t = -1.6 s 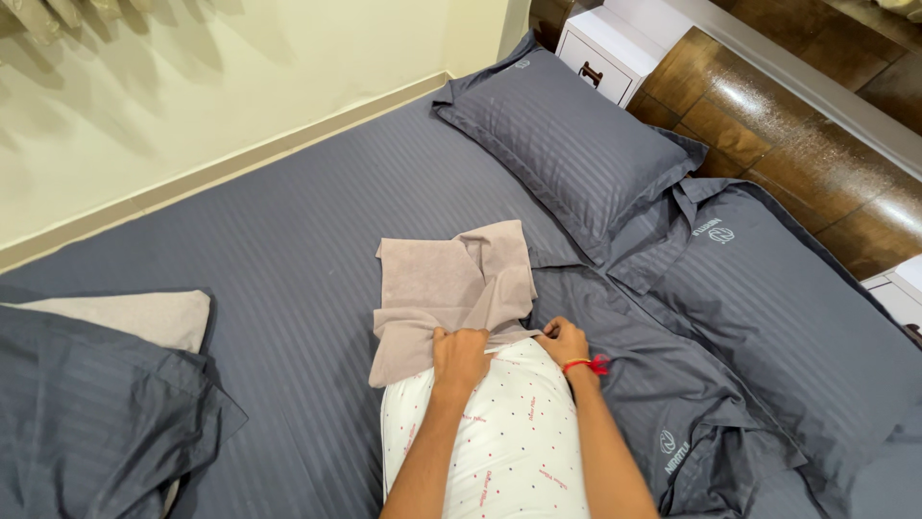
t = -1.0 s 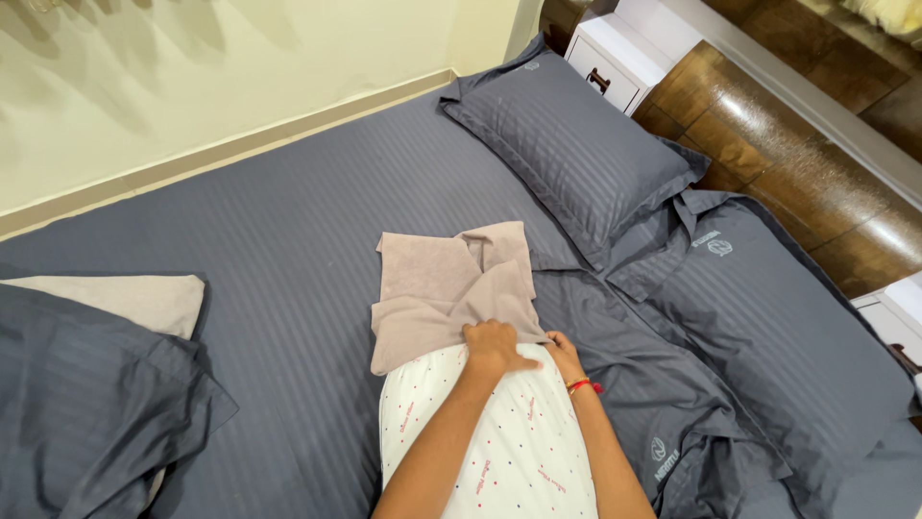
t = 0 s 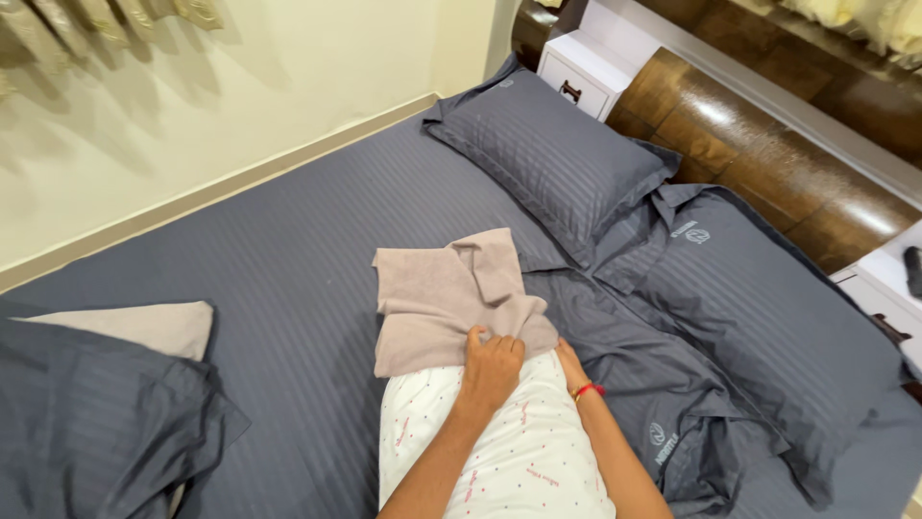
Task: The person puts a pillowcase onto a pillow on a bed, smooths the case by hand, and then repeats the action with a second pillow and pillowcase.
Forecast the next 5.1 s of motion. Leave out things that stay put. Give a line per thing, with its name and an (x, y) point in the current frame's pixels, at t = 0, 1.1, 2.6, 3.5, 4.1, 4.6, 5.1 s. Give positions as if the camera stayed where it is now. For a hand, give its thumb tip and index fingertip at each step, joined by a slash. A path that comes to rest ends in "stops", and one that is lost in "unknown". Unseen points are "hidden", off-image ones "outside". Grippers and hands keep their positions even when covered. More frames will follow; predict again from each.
beige-pink pillowcase: (455, 301) (459, 302) (463, 314) (459, 322) (457, 311) (458, 315) (461, 329)
white dotted pillow: (491, 432) (495, 431) (498, 457) (495, 468) (493, 445) (488, 449) (495, 467)
left hand: (511, 353)/(516, 355) (476, 351)/(482, 335) (405, 400)/(399, 380) (463, 385)/(461, 363) (518, 377)/(498, 363) (512, 376)/(498, 365) (517, 383)/(521, 371)
right hand: (544, 338)/(536, 330) (574, 358)/(589, 347) (549, 369)/(551, 350) (549, 376)/(557, 366) (549, 372)/(565, 356) (558, 398)/(572, 374) (563, 386)/(564, 360)

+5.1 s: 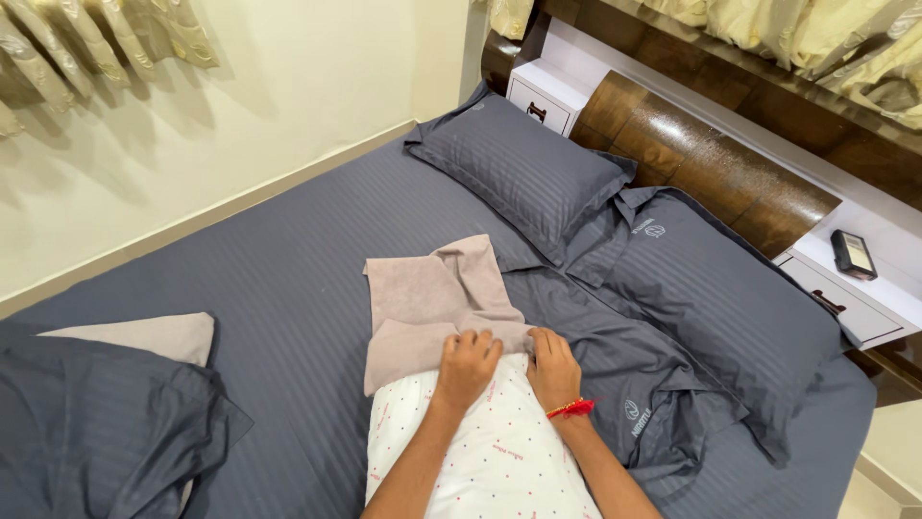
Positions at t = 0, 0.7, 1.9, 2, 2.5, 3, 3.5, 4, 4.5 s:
beige-pink pillowcase: (441, 310) (442, 312) (442, 329) (440, 320) (449, 320) stops
white dotted pillow: (477, 430) (481, 439) (475, 456) (474, 452) (478, 446) (474, 444) (473, 444) (474, 446) (480, 452)
left hand: (492, 353)/(495, 342) (473, 360)/(477, 357) (380, 423)/(367, 390) (384, 406)/(369, 375) (393, 408)/(382, 386) (379, 390)/(366, 366) (543, 397)/(518, 334) (521, 386)/(512, 351) (478, 357)/(480, 351)
right hand: (534, 357)/(533, 332) (534, 365)/(539, 349) (537, 393)/(531, 370) (534, 383)/(529, 361) (532, 378)/(536, 361) (543, 386)/(549, 375) (531, 364)/(538, 351) (543, 402)/(547, 382) (536, 389)/(540, 367)

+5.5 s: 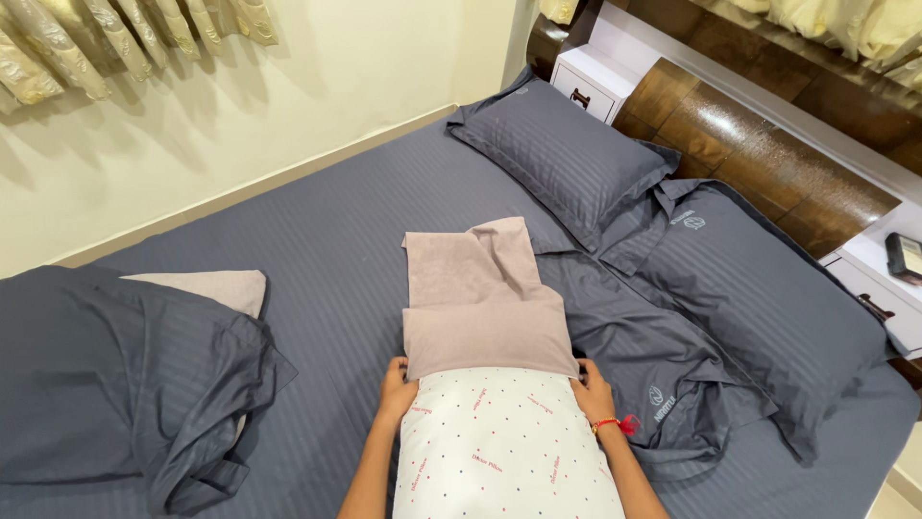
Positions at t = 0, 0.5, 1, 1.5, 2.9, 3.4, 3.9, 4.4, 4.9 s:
left hand: (415, 377)/(408, 357) (425, 375)/(411, 353) (416, 401)/(400, 374) (414, 365)/(422, 349) (537, 379)/(524, 374) (511, 305)/(480, 306) (514, 296)/(483, 294) (468, 345)/(472, 339) (413, 372)/(411, 352)
right hand: (570, 376)/(576, 359) (570, 368)/(572, 350) (585, 401)/(592, 386) (555, 361)/(551, 354) (555, 373)/(565, 361) (559, 360)/(570, 340) (576, 402)/(589, 375) (535, 364)/(537, 355) (577, 395)/(585, 379)

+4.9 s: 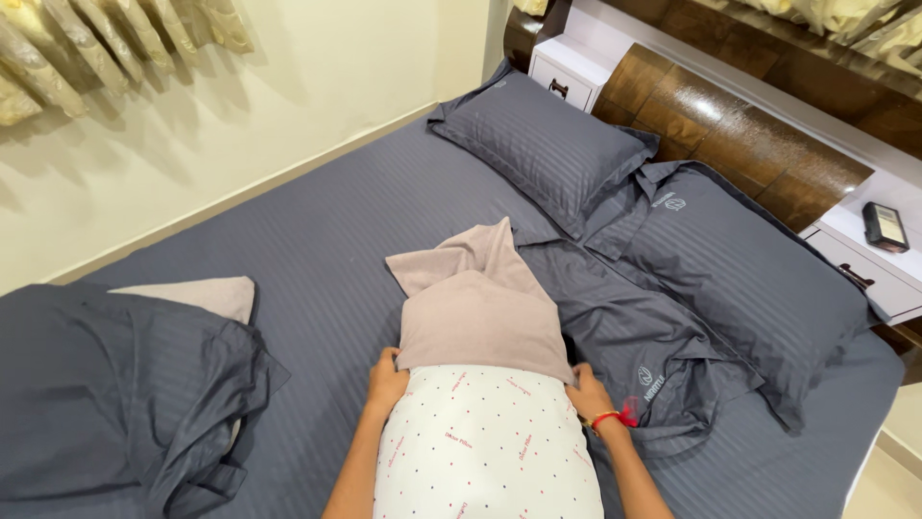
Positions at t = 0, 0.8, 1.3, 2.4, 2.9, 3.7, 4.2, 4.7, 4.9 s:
beige-pink pillowcase: (475, 307) (472, 318) (471, 320) (466, 306) (472, 314) (470, 319) (465, 322) stops
left hand: (403, 368)/(400, 349) (407, 388)/(393, 360) (398, 415)/(377, 382) (402, 377)/(387, 361) (410, 388)/(409, 354) (426, 398)/(430, 388) (413, 406)/(417, 389) (424, 369)/(420, 371) (416, 366)/(410, 367)
right hand: (564, 381)/(572, 365) (550, 394)/(558, 364) (571, 417)/(594, 389) (565, 358)/(565, 333) (572, 384)/(564, 351) (534, 388)/(536, 377) (466, 361)/(471, 355) (481, 352)/(479, 354) (497, 355)/(500, 348)

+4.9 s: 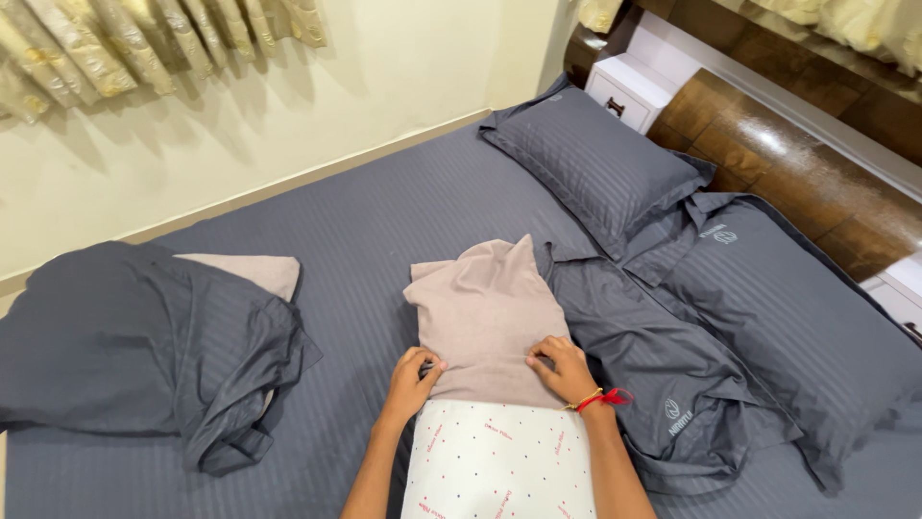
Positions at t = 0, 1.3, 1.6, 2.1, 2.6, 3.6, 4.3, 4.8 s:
beige-pink pillowcase: (490, 326) (500, 342) (486, 343) (496, 353) (495, 354) (494, 352) (491, 355) (491, 359)
white dotted pillow: (497, 432) (513, 446) (500, 441) (512, 444) (509, 442) (506, 441) (502, 444) (514, 444)
left hand: (445, 364)/(438, 365) (467, 380)/(458, 361) (453, 378)/(445, 384) (444, 375)/(433, 390) (459, 379)/(450, 364) (445, 376)/(443, 375) (472, 356)/(451, 354) (521, 354)/(496, 319)
right hand: (526, 364)/(529, 357) (553, 381)/(556, 363) (549, 375)/(551, 375) (567, 381)/(571, 382) (548, 377)/(549, 360) (520, 382)/(523, 380) (525, 372)/(533, 381) (558, 372)/(565, 376)

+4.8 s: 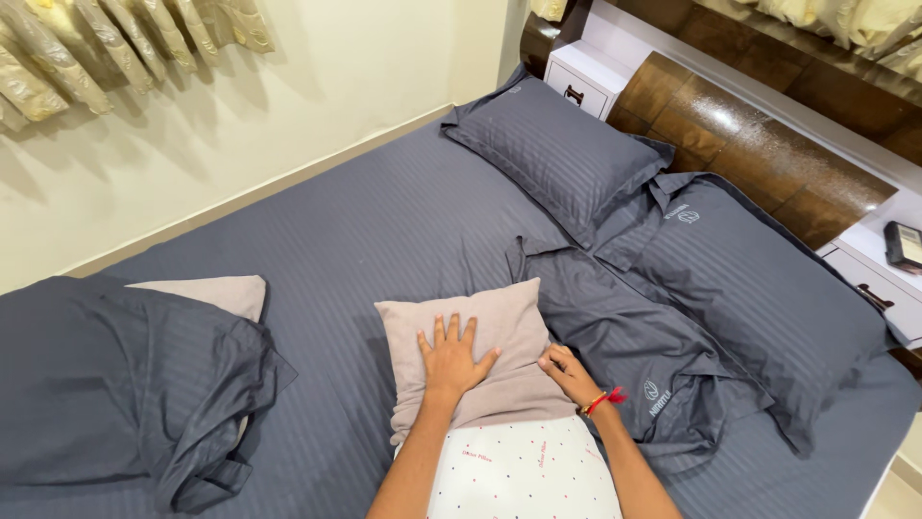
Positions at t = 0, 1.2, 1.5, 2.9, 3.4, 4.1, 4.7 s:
beige-pink pillowcase: (470, 359) (473, 362) (469, 360) (473, 359) (469, 318) (469, 323) (472, 330)
white dotted pillow: (498, 443) (493, 448) (487, 443) (494, 441) (486, 407) stops
left hand: (499, 352)/(471, 318) (479, 350)/(452, 322) (421, 379)/(412, 367) (424, 370)/(388, 364) (431, 319)/(422, 325) (429, 326)/(412, 330) (426, 313)/(410, 306)
right hand: (538, 365)/(544, 369) (538, 376)/(543, 375) (539, 367)/(541, 365) (550, 378)/(560, 372) (503, 355)/(502, 346) (427, 395)/(431, 380) (447, 410)/(454, 399)

